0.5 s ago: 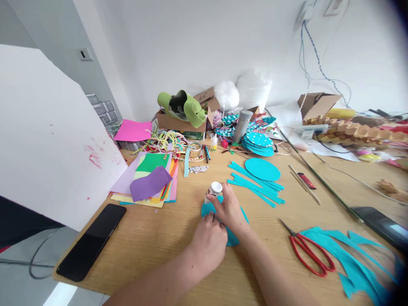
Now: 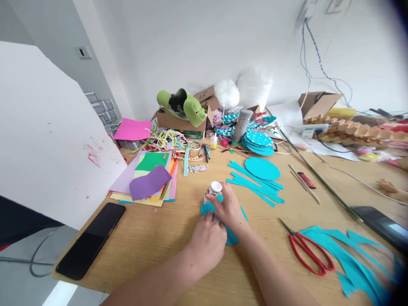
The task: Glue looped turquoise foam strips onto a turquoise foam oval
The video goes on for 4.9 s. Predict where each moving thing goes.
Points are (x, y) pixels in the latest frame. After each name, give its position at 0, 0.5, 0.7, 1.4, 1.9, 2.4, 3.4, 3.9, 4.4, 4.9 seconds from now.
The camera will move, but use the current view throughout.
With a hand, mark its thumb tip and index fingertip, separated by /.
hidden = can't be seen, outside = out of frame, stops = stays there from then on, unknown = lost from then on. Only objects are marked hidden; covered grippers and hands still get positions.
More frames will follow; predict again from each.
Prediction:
turquoise foam oval: (225, 222) (224, 220) (226, 222) (225, 222) (224, 220) (225, 219) (224, 214) (224, 214) (226, 209) (233, 226)
small white glue bottle: (214, 190) (218, 187) (211, 192) (214, 189) (230, 182) (240, 179) (251, 185) (250, 189) (253, 186) (243, 189)
left hand: (220, 234)/(222, 227) (223, 233)/(221, 226) (220, 234)/(223, 227) (223, 233)/(221, 228) (224, 231)/(220, 227) (225, 232)/(221, 231) (206, 192)/(207, 188) (197, 184)/(198, 187) (201, 188)/(206, 190) (215, 202)/(217, 198)
right hand: (209, 193)/(212, 194) (213, 190)/(217, 191) (208, 194)/(211, 194) (211, 192)/(214, 192) (225, 182)/(227, 182) (247, 172)/(244, 175) (262, 177)/(256, 183) (257, 180)/(253, 184) (262, 179)/(256, 183) (252, 180)/(248, 186)

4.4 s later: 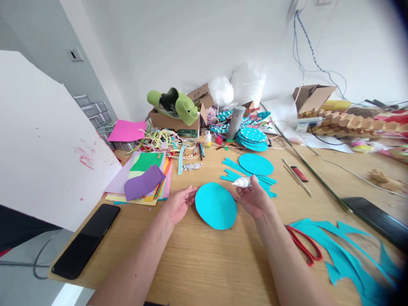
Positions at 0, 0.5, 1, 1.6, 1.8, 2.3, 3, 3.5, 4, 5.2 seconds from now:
turquoise foam oval: (216, 206) (221, 221) (226, 220) (206, 200) (194, 184) (182, 176) (178, 172) (177, 173) (179, 174) (190, 176)
small white glue bottle: (244, 182) (233, 185) (232, 186) (241, 180) (238, 179) (228, 181) (224, 182) (225, 186) stops
left hand: (193, 186)/(197, 188) (206, 199)/(207, 195) (207, 197)/(210, 201) (195, 193)/(196, 188) (185, 184)/(183, 177) (177, 183)/(171, 177) (177, 184)/(169, 172) (177, 184)/(169, 172) (177, 185)/(170, 174) (186, 189)/(181, 175)
right hand: (252, 174)/(246, 179) (241, 176)/(238, 182) (238, 177)/(235, 182) (249, 175)/(246, 178) (244, 178)/(245, 178) (232, 184)/(233, 177) (225, 186)/(224, 180) (221, 190)/(228, 184) (222, 193)/(228, 191) (211, 192)/(208, 206)

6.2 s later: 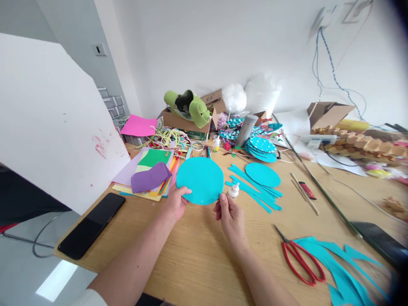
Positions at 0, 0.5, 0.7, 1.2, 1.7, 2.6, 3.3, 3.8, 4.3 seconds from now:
left hand: (192, 191)/(188, 176) (194, 188)/(189, 175) (197, 186)/(192, 176) (197, 186)/(191, 176) (198, 187)/(191, 176) (201, 188)/(193, 176) (200, 188)/(194, 179) (196, 187)/(189, 177) (191, 182)/(184, 172)
right hand: (222, 195)/(217, 211) (220, 196)/(217, 211) (218, 196)/(218, 210) (217, 196)/(218, 196) (215, 198)/(220, 191) (212, 199)/(222, 186) (212, 200)/(225, 185) (214, 200)/(223, 185) (225, 206)/(230, 191)

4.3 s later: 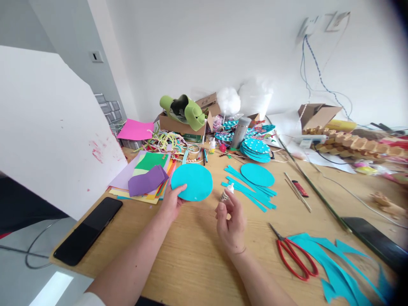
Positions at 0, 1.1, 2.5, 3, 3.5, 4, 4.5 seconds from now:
turquoise foam oval: (192, 182) (201, 215) (198, 218) stops
small white glue bottle: (228, 192) (228, 192) (228, 192) (228, 192) (228, 192) (215, 179) (213, 177)
slim gray pen: hidden hidden hidden hidden (258, 182) (225, 169) (225, 182)
left hand: (187, 184)/(181, 174) (203, 234)/(222, 218) (181, 185)/(182, 174) (181, 185)/(183, 179) (181, 183)/(182, 187) (181, 181)/(183, 191) (188, 184)/(192, 192)
right hand: (220, 205)/(224, 191) (184, 236)/(169, 231) (195, 159)/(193, 156) (198, 148)/(197, 148) (233, 193)/(242, 186) (210, 183)/(217, 181) (252, 177)/(248, 169)

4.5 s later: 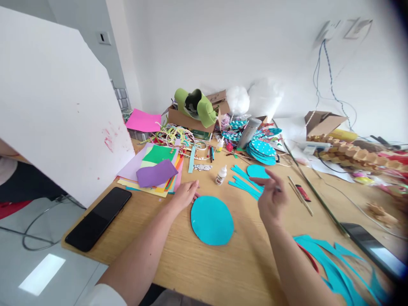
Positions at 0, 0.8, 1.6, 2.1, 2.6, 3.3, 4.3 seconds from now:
slim gray pen: (237, 181) (237, 210) (243, 210) (239, 213) stops
left hand: (199, 180)/(201, 188) (201, 183)/(202, 190) (205, 185)/(212, 196) (207, 188)/(210, 212) stops
right hand: (268, 178)/(263, 170) (233, 206)/(228, 206) (230, 207)/(231, 212) (225, 210)/(228, 216) stops

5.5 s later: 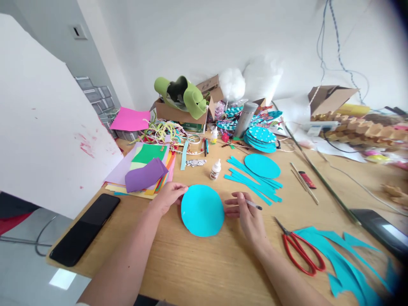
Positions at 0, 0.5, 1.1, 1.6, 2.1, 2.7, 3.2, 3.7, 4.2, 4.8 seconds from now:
slim gray pen: (250, 203) (253, 205) (240, 207) (230, 226) (229, 224) (229, 224) (228, 224) (228, 224) (255, 219) (259, 216)
left hand: (192, 188)/(190, 192) (191, 188)/(191, 185) (195, 195)/(197, 188) (195, 195)/(198, 188) (195, 196)/(198, 189) (196, 196)/(198, 188) (196, 196)/(199, 188) (196, 196)/(199, 189) (191, 192)/(193, 186) (191, 189)/(193, 185)
right hand: (239, 193)/(232, 196) (240, 195)/(236, 193) (228, 201)/(229, 195) (216, 219)/(214, 213) (215, 218)/(215, 218) (214, 217)/(214, 218) (214, 217)/(214, 218) (214, 217)/(214, 218) (240, 206)/(243, 204) (249, 202)/(240, 202)

